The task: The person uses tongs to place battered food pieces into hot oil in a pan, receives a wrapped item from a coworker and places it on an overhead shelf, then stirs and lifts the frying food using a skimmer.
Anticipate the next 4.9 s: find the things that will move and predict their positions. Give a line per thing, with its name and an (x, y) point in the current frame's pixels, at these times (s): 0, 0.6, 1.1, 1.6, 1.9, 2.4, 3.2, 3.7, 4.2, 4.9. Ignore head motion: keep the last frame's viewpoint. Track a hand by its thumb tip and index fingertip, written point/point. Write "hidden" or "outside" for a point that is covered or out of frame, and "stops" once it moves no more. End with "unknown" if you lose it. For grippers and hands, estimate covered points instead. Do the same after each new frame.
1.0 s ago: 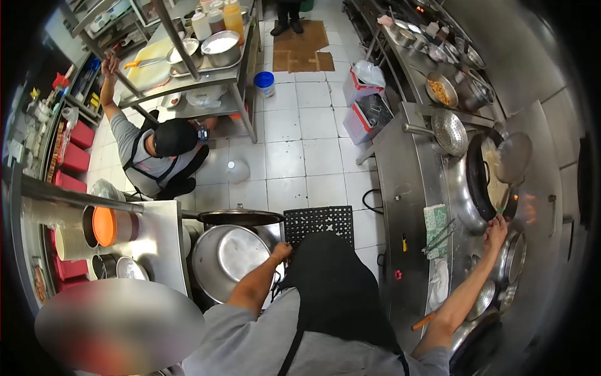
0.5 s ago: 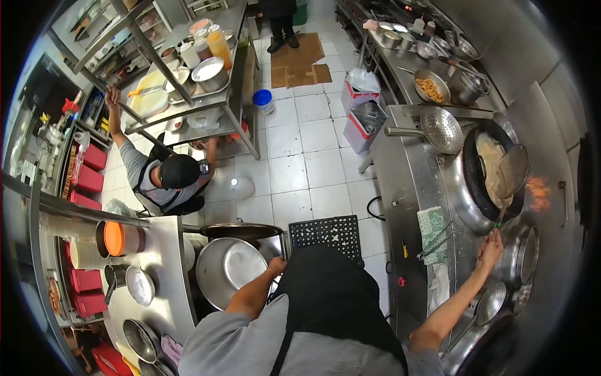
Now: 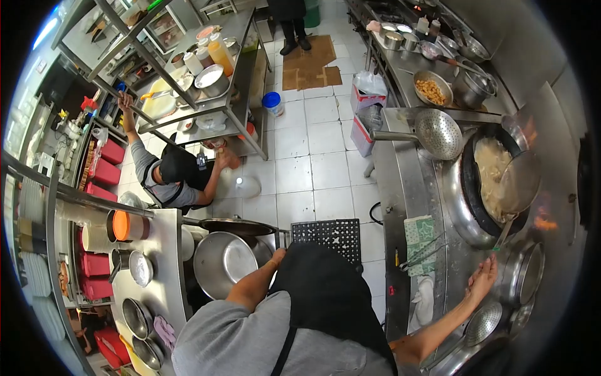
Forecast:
mesh skimmer with green-banded handle: (519, 186) (529, 195) (536, 200) (542, 206) (517, 195) (531, 169) (506, 192) (507, 179) (527, 171) (505, 192)
left hand: (292, 254)/(290, 254) (290, 248)/(290, 251) (313, 193)/(311, 196) (313, 197)/(312, 196) (309, 201)/(310, 204) (308, 215)/(306, 218) (297, 211)/(296, 211) (312, 204)/(311, 207) (317, 214)/(316, 213) (310, 209)/(311, 214)
right hand: (489, 259)/(493, 251) (502, 257)/(505, 251) (499, 259)/(504, 256) (502, 252)/(507, 251) (488, 230)/(491, 226) (495, 228)/(498, 222) (480, 232)/(482, 228) (479, 232)/(482, 225) (489, 226)/(495, 223) (480, 231)/(482, 226)

